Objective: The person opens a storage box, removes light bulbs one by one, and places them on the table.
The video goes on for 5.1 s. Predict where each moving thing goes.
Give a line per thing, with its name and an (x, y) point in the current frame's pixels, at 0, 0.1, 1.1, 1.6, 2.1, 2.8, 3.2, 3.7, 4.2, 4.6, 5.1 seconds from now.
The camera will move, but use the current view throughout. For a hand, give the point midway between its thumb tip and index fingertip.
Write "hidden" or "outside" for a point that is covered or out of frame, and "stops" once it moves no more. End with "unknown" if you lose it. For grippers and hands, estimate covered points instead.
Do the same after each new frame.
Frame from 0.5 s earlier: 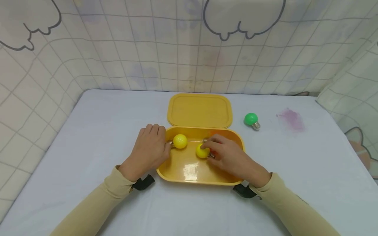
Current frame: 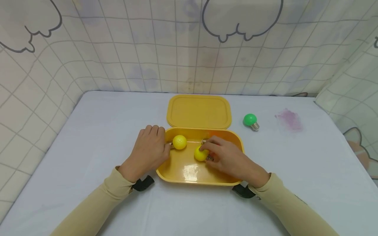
yellow light bulb: (202, 154) (202, 154) (201, 157) (201, 157) (201, 159) (201, 160) (200, 162) (200, 161) (201, 158) (208, 153) (222, 139)
right hand: (202, 156) (202, 156) (201, 156) (201, 157) (201, 158) (201, 160) (200, 160) (201, 160) (203, 157) (209, 153) (223, 140)

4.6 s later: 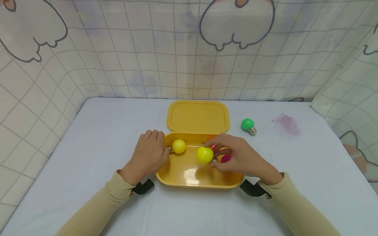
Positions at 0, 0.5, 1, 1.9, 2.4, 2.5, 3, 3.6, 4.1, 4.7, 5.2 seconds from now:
yellow light bulb: (206, 155) (220, 142) (235, 130) (255, 119) (261, 117) (262, 117) (262, 119) (262, 122) (261, 124) stops
right hand: (207, 156) (221, 143) (234, 133) (255, 122) (261, 119) (261, 119) (261, 121) (261, 124) (260, 127) (261, 124) (264, 121)

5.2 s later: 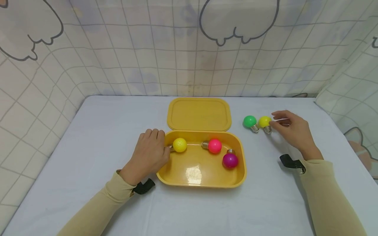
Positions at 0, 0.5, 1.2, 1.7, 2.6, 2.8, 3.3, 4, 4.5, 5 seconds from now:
right hand: (267, 119) (267, 117) (238, 121) (208, 131) (176, 142) (173, 143) (173, 146) (176, 148) (177, 148) (179, 149)

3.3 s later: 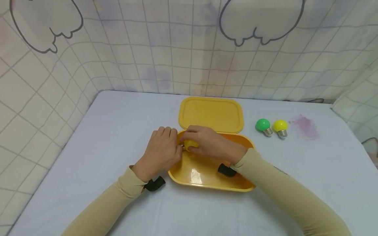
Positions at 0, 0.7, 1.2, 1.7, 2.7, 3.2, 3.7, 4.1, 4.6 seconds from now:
yellow light bulb: (190, 144) (191, 146) (192, 147) (193, 148) (198, 148) (202, 148) (208, 148) (214, 146) (223, 147)
right hand: (184, 145) (187, 148) (188, 147) (190, 149) (195, 149) (196, 149) (204, 147) (212, 143) (221, 144)

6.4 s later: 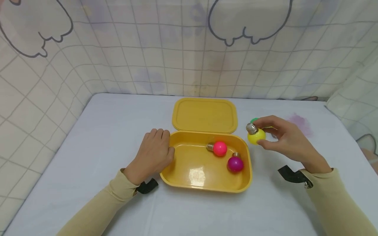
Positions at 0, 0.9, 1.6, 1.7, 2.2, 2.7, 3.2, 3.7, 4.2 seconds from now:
yellow light bulb: (256, 135) (279, 127) (290, 125) (290, 126) (291, 128) (288, 130) (286, 130) (282, 126) (282, 126)
right hand: (253, 134) (274, 123) (285, 121) (285, 121) (284, 123) (282, 124) (281, 124) (282, 124) (287, 118)

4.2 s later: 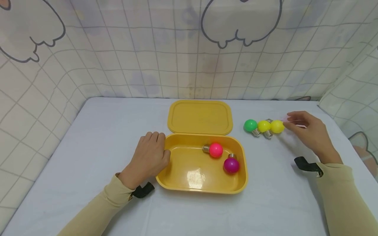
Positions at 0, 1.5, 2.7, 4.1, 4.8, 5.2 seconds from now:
right hand: (281, 118) (234, 139) (213, 151) (208, 153) (212, 156) (211, 157)

